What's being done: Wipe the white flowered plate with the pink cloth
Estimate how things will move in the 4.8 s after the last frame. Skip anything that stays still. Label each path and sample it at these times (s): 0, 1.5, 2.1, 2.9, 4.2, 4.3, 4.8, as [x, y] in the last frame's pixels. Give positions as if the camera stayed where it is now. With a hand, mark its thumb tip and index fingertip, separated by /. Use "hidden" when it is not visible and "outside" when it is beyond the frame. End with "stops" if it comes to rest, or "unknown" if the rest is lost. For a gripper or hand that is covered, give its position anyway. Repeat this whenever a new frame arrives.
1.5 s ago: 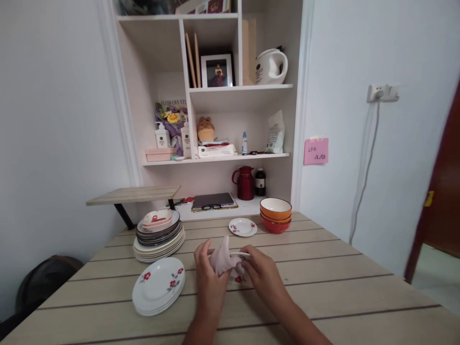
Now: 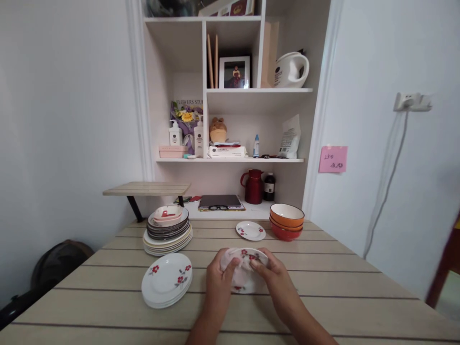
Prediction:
white plate with red flowers: [244, 269] [250, 262] [249, 268] [249, 262] [249, 267] [249, 266] [250, 260]
pale pink cloth: [233, 266] [242, 268] stops
left hand: [238, 256]/[238, 257] [242, 268]/[245, 262] [246, 262]/[243, 261] [243, 262]/[240, 256] [242, 256]/[238, 254] [242, 256]/[238, 253] [243, 264]/[242, 257]
right hand: [251, 262]/[249, 260] [258, 261]/[249, 255] [256, 258]/[254, 261] [259, 258]/[253, 250] [260, 253]/[258, 256] [260, 253]/[258, 254] [261, 258]/[254, 251]

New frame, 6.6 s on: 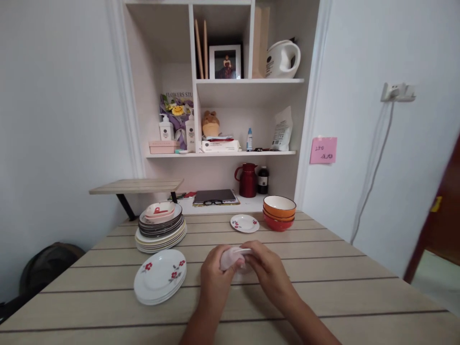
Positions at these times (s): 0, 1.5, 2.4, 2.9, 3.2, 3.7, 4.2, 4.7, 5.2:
white plate with red flowers: [239, 254] [249, 270] [242, 262] [247, 268] [245, 267] [250, 261] [245, 253] [245, 257] [242, 257]
pale pink cloth: [231, 260] [237, 267] [242, 279] [236, 269] [235, 268] [238, 267] [240, 260] [236, 263] [234, 260]
left hand: [239, 259]/[233, 248] [232, 260]/[229, 234] [242, 260]/[239, 257] [239, 252]/[233, 248] [238, 250]/[232, 246] [238, 250]/[236, 249] [231, 265]/[244, 254] [231, 264]/[240, 253] [232, 255]/[229, 247]
right hand: [249, 256]/[241, 254] [249, 253]/[248, 250] [249, 257]/[246, 259] [253, 251]/[251, 250] [253, 248]/[253, 247] [260, 244]/[259, 242] [257, 254]/[244, 244] [254, 253]/[245, 254] [254, 247]/[250, 247]

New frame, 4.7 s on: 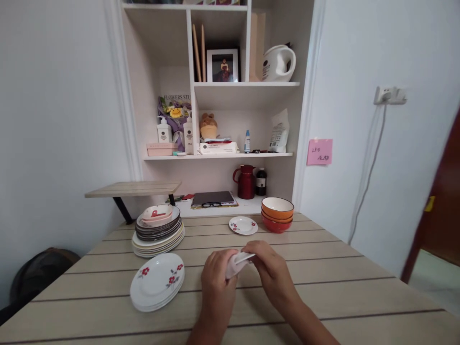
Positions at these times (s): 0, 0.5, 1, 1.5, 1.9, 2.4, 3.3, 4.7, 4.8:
left hand: [229, 267]/[238, 256] [230, 257]/[227, 250] [230, 256]/[228, 248] [231, 265]/[240, 259] [231, 263]/[233, 253] [232, 256]/[228, 250] [228, 264]/[237, 257] [234, 256]/[232, 252] [232, 258]/[231, 251]
right hand: [252, 255]/[243, 257] [252, 250]/[248, 249] [250, 250]/[246, 247] [252, 258]/[240, 259] [248, 254]/[241, 256] [249, 251]/[245, 251] [253, 254]/[242, 243] [252, 247]/[249, 244] [251, 248]/[249, 244]

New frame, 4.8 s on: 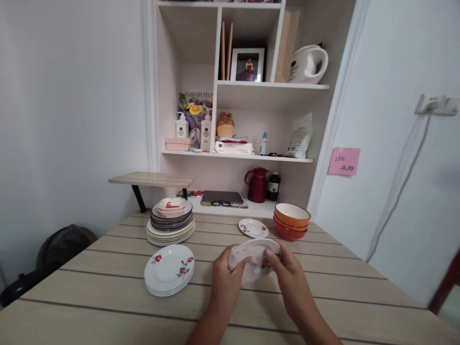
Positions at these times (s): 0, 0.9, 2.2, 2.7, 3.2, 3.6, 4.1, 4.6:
left hand: [245, 258]/[244, 251] [237, 267]/[246, 256] [241, 266]/[250, 262] [246, 259]/[243, 256] [244, 256]/[242, 253] [239, 267]/[249, 259] [246, 265]/[247, 255] [246, 256]/[243, 253]
right hand: [266, 251]/[263, 247] [261, 257]/[257, 262] [265, 260]/[253, 261] [264, 253]/[262, 257] [264, 251]/[261, 245] [264, 259]/[253, 257] [260, 258]/[256, 262] [266, 251]/[262, 252]

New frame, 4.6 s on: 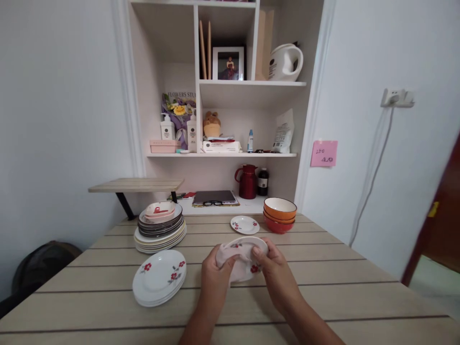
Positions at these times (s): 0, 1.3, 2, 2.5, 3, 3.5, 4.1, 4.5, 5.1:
left hand: [236, 255]/[234, 252] [236, 265]/[238, 255] [233, 259]/[234, 252] [232, 266]/[238, 258] [239, 257]/[237, 253] [231, 264]/[237, 255] [238, 258]/[237, 255] [231, 262]/[237, 256] [240, 260]/[238, 255]
right hand: [254, 247]/[251, 249] [252, 256]/[245, 256] [253, 251]/[250, 245] [254, 255]/[244, 256] [257, 248]/[254, 248] [254, 252]/[247, 248] [254, 249]/[253, 253] [254, 257]/[245, 245] [248, 254]/[252, 264]

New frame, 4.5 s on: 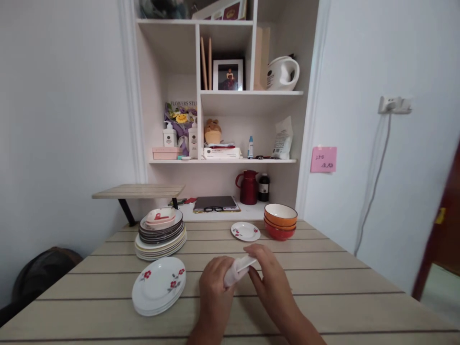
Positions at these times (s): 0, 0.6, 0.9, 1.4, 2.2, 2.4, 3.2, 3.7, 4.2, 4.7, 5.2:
pale pink cloth: [235, 273] [236, 272] [234, 270] [232, 269] [225, 271] [226, 272] [226, 271] [236, 269] stops
left hand: [232, 271]/[237, 264] [241, 268]/[239, 263] [240, 262]/[237, 259] [238, 260]/[237, 258] [229, 256]/[228, 259] [229, 256]/[228, 258] [228, 257]/[227, 258] [237, 271]/[240, 259] [232, 273]/[242, 262] [242, 273]/[241, 260] [237, 263]/[236, 258]
right hand: [255, 265]/[246, 253] [249, 263]/[253, 273] [252, 258]/[253, 264] [254, 254]/[250, 249] [249, 267]/[246, 250] [249, 266]/[247, 250] [248, 265]/[246, 251] [255, 261]/[254, 238] [254, 263]/[247, 256] [254, 261]/[249, 263] [254, 255]/[252, 254]

